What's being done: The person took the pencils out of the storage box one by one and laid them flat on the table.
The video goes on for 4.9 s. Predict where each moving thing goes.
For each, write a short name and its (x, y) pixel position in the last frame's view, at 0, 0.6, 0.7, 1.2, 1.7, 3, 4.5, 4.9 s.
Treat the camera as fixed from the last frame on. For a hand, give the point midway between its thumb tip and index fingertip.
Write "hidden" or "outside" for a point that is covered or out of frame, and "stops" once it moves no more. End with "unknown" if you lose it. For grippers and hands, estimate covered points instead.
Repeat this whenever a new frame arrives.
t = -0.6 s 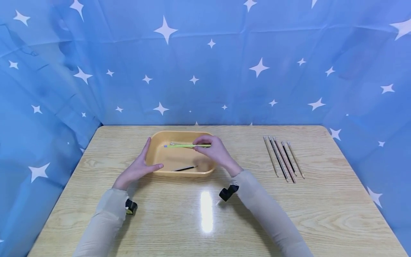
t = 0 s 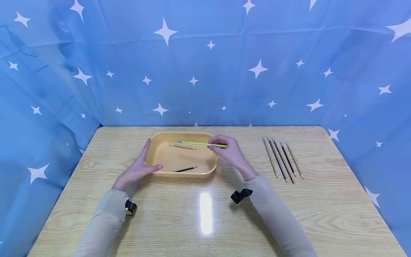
long lime-green pencil: (202, 144) (226, 143) (232, 143) (249, 147) (262, 149) (265, 156) stops
right hand: (214, 145) (238, 145) (243, 145) (259, 150) (272, 152) (274, 160) (239, 157) (227, 156)

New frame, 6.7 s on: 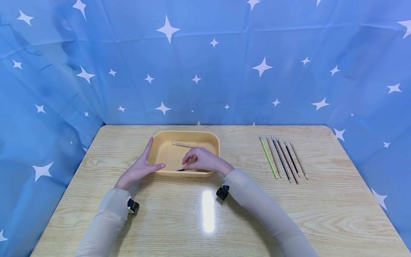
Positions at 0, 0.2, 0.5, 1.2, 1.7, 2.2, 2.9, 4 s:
short black pencil: (187, 168) (187, 168) (186, 170) (178, 169) (179, 167) (182, 164) (179, 157) (192, 149)
right hand: (189, 167) (188, 167) (191, 170) (190, 167) (188, 168) (186, 164) (187, 162) (201, 154)

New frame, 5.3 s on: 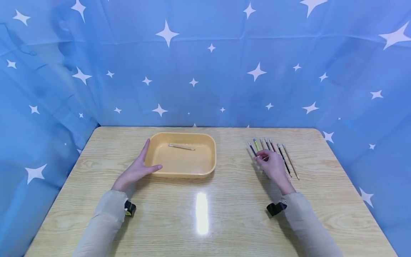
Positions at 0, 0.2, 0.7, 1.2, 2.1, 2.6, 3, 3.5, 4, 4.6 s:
short black pencil: (256, 154) (260, 156) (282, 157) (296, 158) stops
right hand: (261, 156) (264, 156) (285, 157) (301, 159) (297, 152) (273, 148) (255, 149) (236, 147) (220, 146) (204, 148)

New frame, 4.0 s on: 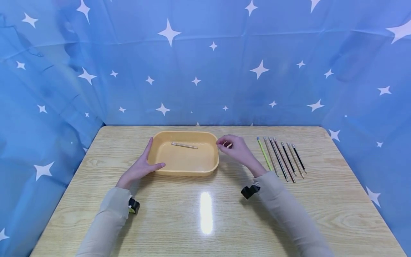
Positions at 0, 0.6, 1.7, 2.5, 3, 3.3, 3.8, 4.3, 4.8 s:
short natural-wood pencil: (185, 146) (185, 146) (185, 145) (185, 146) (185, 150) (186, 155) (185, 156) (185, 156) (185, 152)
right hand: (222, 145) (207, 147) (190, 147) (189, 150) (188, 153) (189, 153) (190, 156) (189, 156) (188, 153)

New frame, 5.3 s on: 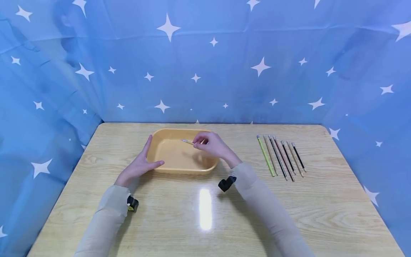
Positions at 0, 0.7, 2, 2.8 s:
short natural-wood pencil: (194, 144) (224, 145) (268, 151) (304, 157)
right hand: (199, 145) (228, 145) (273, 150) (305, 151)

